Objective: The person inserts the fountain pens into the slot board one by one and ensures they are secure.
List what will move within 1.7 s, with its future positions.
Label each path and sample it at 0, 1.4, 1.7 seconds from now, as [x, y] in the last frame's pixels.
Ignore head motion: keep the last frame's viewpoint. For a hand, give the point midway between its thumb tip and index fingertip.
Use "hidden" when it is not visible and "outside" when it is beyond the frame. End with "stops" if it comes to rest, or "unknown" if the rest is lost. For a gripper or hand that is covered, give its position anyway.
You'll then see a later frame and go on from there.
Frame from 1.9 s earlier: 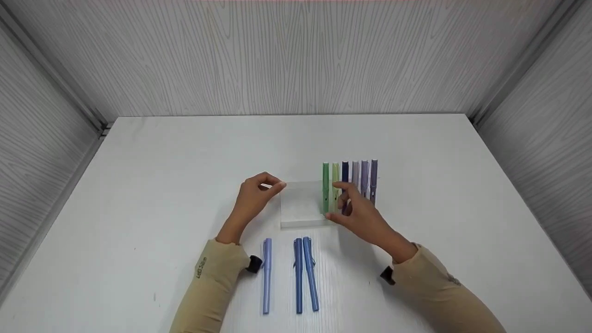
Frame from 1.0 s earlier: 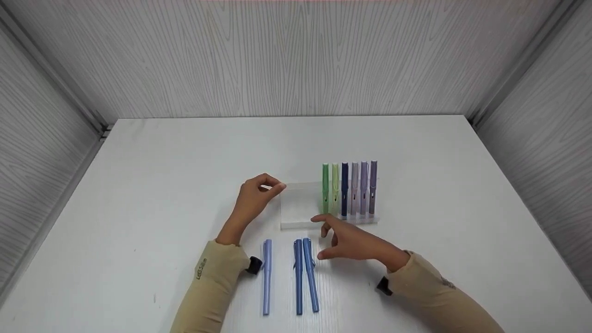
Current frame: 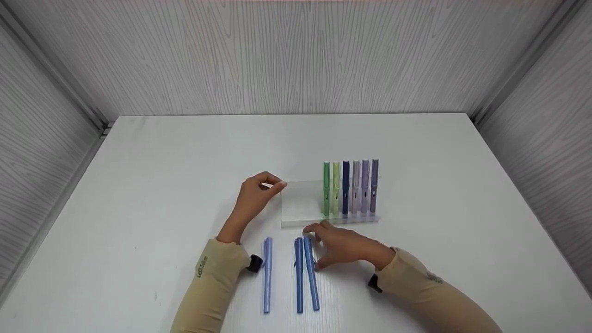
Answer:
medium blue fountain pen: [312, 273] [321, 260] [322, 252]
right hand: [305, 246] [313, 232] [314, 225]

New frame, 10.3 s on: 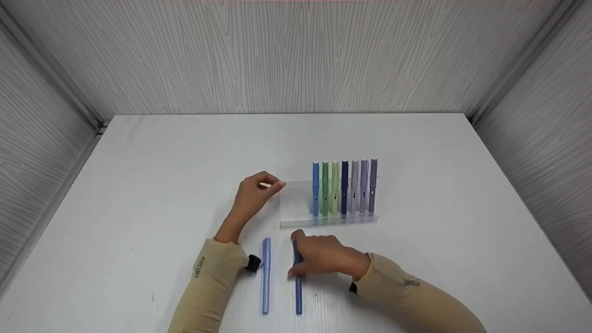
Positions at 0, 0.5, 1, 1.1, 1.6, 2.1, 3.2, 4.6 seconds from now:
dark blue fountain pen: [298, 276] [306, 276] [308, 274] [307, 271] [307, 246] [307, 221] [310, 194] [308, 194]
right hand: [287, 253] [292, 252] [294, 248] [294, 244] [297, 220] [300, 197] [308, 176] [305, 177]

